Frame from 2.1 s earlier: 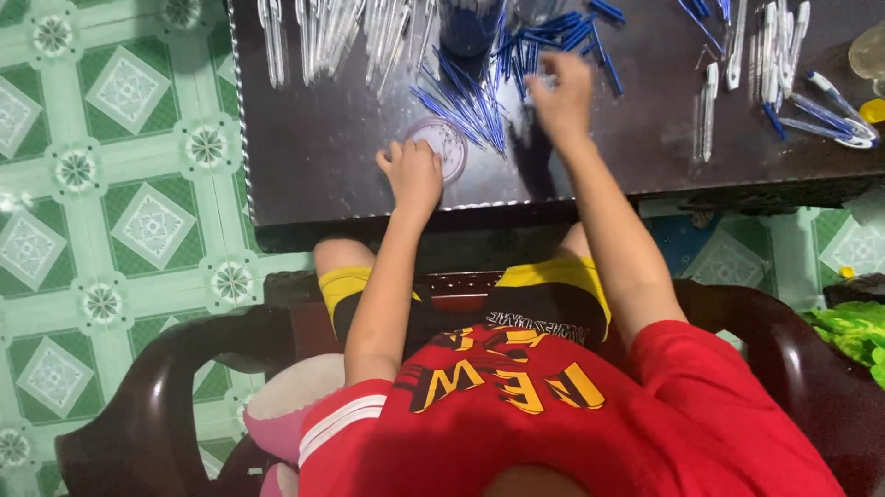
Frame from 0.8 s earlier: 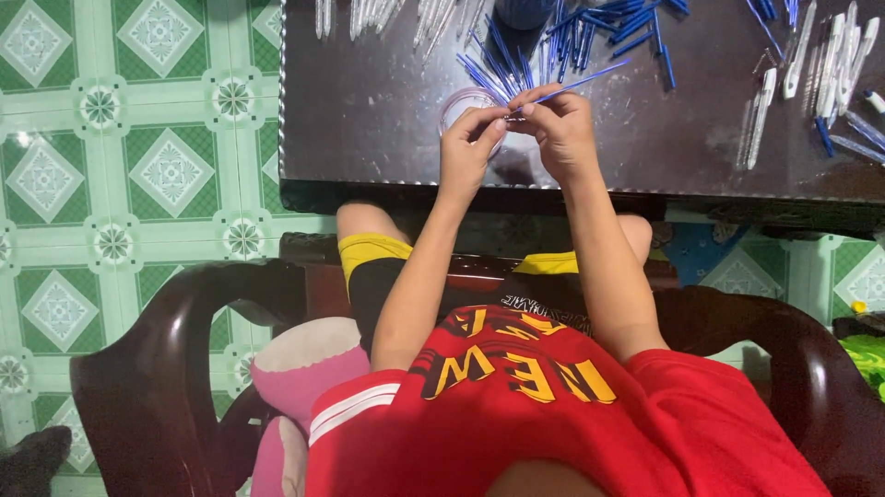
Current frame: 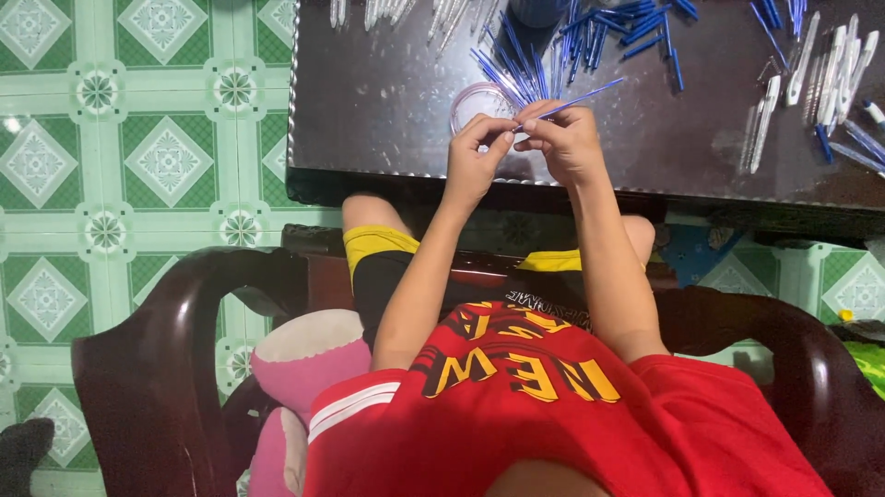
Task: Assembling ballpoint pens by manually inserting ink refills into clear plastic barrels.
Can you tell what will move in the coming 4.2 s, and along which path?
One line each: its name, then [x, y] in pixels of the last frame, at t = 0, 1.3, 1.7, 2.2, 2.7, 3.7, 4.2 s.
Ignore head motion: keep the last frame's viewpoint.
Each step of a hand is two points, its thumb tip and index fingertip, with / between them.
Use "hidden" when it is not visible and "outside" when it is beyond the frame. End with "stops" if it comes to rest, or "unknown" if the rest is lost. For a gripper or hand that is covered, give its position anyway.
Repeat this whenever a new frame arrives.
blue ink refill: [570, 104] [411, 111] [417, 99] [382, 67] [394, 73] [414, 77] [498, 111]
clear pen barrel with white clip: hidden [456, 16] [443, 7] [519, 109] [509, 120] [477, 158] hidden
left hand: [516, 130]/[520, 123] [398, 142]/[401, 139] [405, 131]/[406, 128] [417, 95]/[416, 89] [430, 100]/[429, 89] [440, 116]/[446, 112] [482, 141]/[488, 142]
right hand: [519, 122]/[527, 122] [456, 45]/[452, 45] outside [553, 102]/[567, 109] [553, 124]/[561, 129] [529, 158]/[528, 161] [580, 65]/[593, 63]

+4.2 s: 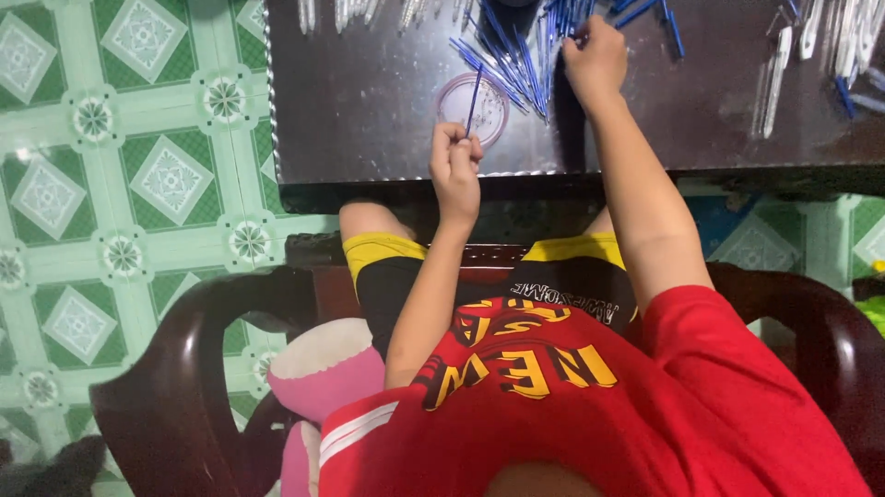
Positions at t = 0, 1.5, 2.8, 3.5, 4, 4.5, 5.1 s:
blue ink refill: [473, 110] [502, 144] hidden hidden hidden hidden hidden
blue plastic pen tube: [581, 33] [574, 99] [520, 170] hidden hidden hidden hidden
blue plastic pen tube: hidden hidden hidden hidden outside [618, 31] [626, 40]
left hand: [460, 143]/[466, 144] [480, 169]/[480, 166] [506, 181]/[499, 126] [470, 137]/[453, 103] [472, 120]/[471, 108] [475, 112]/[470, 103] [437, 16]/[431, 6]
right hand: [562, 40]/[576, 37] [558, 103]/[558, 97] [518, 177]/[516, 146] unknown

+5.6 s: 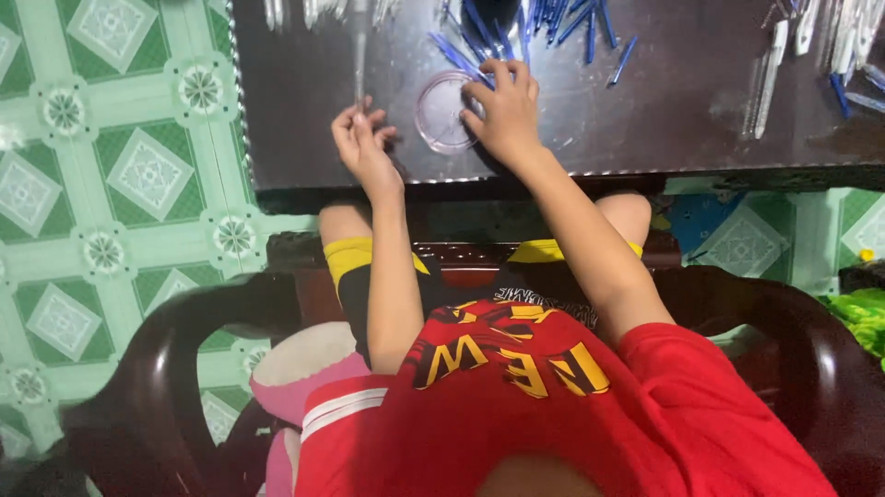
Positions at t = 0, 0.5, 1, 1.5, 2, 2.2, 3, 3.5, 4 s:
clear pen barrel with white clip: [361, 62] [387, 123] [391, 111] [413, 121] [429, 127] [428, 132] [445, 153] [455, 176] [454, 196]
left hand: [359, 113]/[359, 106] [370, 164]/[369, 164] [399, 118]/[383, 96] [414, 127]/[417, 97] [433, 133]/[446, 93] [435, 140]/[444, 103] [450, 153]/[462, 111] [457, 175]/[465, 143] [457, 173]/[461, 141]
right hand: [464, 112]/[467, 93] [463, 94]/[464, 77] [458, 95]/[460, 88] [456, 82]/[457, 82] [449, 88]/[445, 87] [450, 94]/[446, 92] [457, 118]/[466, 111] [476, 135]/[472, 126] [524, 88]/[532, 87]

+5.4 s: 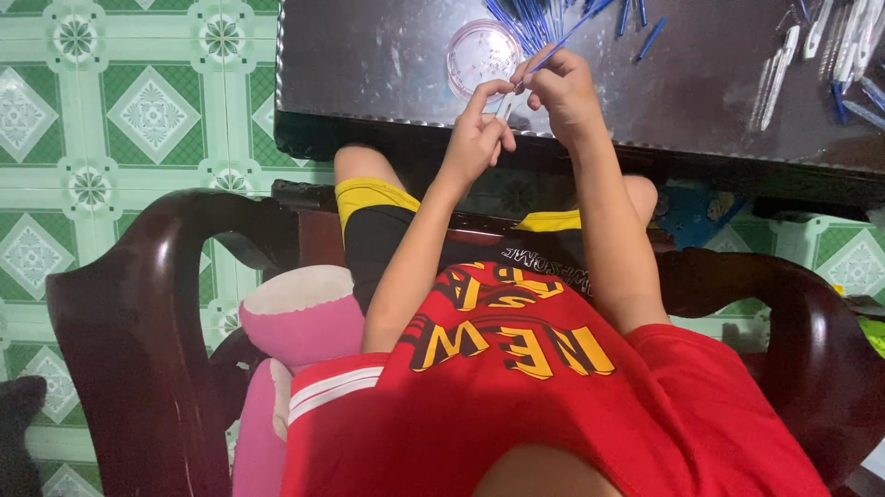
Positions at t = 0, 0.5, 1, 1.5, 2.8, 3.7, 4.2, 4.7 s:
clear pen barrel with white clip: [491, 131] [520, 140] [541, 150] [527, 142] [528, 158] [519, 163] [520, 164] [526, 167]
blue ink refill: [556, 48] [587, 74] [593, 88] [563, 93] [582, 112] [576, 119] [576, 121] [578, 134]
blue plastic pen tube: [649, 40] [649, 40] [649, 40] [652, 46] [640, 83] [631, 91] [632, 93] [635, 107]
left hand: [500, 124]/[515, 92] [527, 136]/[546, 98] [546, 149]/[568, 111] [531, 139]/[551, 110] [531, 158]/[560, 133] [518, 163]/[550, 139] [519, 163]/[548, 143] [524, 167]/[556, 150]
right hand: [526, 82]/[522, 82] [538, 91]/[554, 121] [571, 83]/[580, 103] [639, 40]/[666, 19] [639, 85]/[615, 78] [636, 93]/[609, 93] [636, 100]/[609, 97] [632, 110]/[608, 112]

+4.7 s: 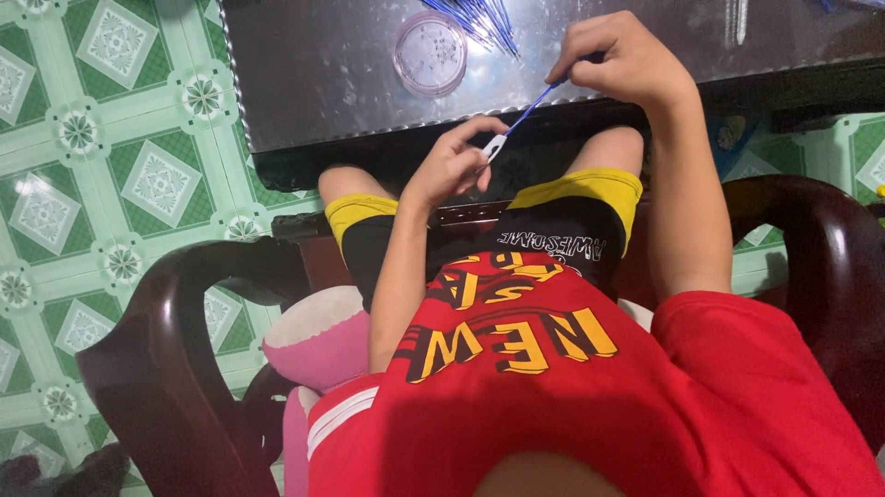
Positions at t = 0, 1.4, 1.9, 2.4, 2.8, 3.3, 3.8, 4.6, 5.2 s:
clear pen barrel with white clip: [484, 157] [484, 129] [469, 101] [476, 106] [473, 107] [469, 108] [464, 108] [467, 112] [461, 128]
blue plastic pen tube: [577, 69] [494, 96] [452, 69] [433, 87] hidden hidden hidden hidden hidden
left hand: [482, 157]/[509, 133] [489, 100]/[498, 69] [446, 73]/[439, 48] [404, 66]/[409, 66] [401, 70]/[403, 78] [395, 68]/[394, 85] [392, 68]/[393, 87] [400, 67]/[398, 94] [420, 73]/[402, 111]
right hand: [574, 73]/[551, 81] [500, 66]/[470, 19] [488, 158]/[491, 146] [509, 130]/[505, 123] [507, 131]/[505, 125] [504, 130]/[501, 124] [503, 129]/[499, 124] [505, 134]/[500, 124] [481, 150]/[477, 130]

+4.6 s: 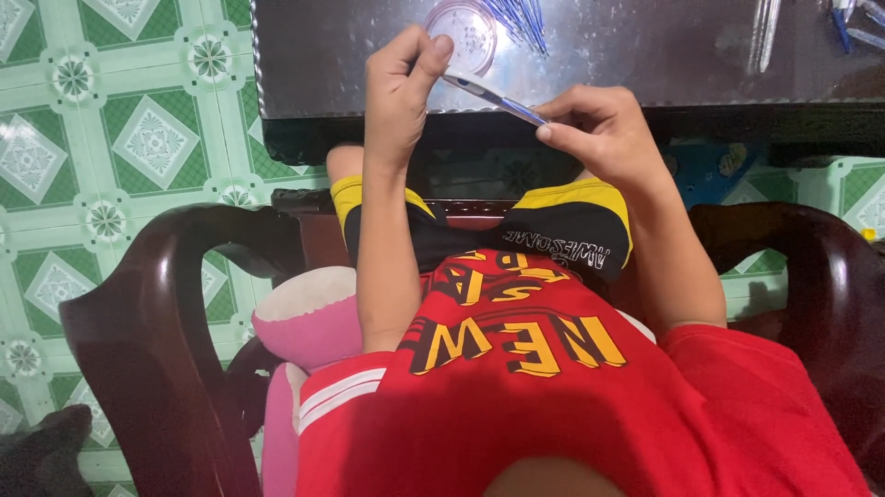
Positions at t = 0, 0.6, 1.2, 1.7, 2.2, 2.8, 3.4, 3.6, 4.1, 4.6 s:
clear pen barrel with white clip: [503, 102] [492, 119] outside hidden hidden hidden hidden hidden hidden hidden
left hand: [446, 46]/[436, 75] [460, 56]/[435, 94] [449, 55]/[439, 53] [473, 68]/[462, 42] [416, 58]/[412, 48] [446, 58]/[438, 42] [460, 43]/[462, 46] [464, 52]/[462, 55] [461, 44]/[451, 54] outside
right hand: [537, 130]/[531, 119] [508, 143]/[505, 123] outside outside outside [560, 29]/[577, 6] [545, 26]/[554, 28] [542, 24]/[548, 18] [540, 20]/[550, 29] [469, 60]/[469, 41]

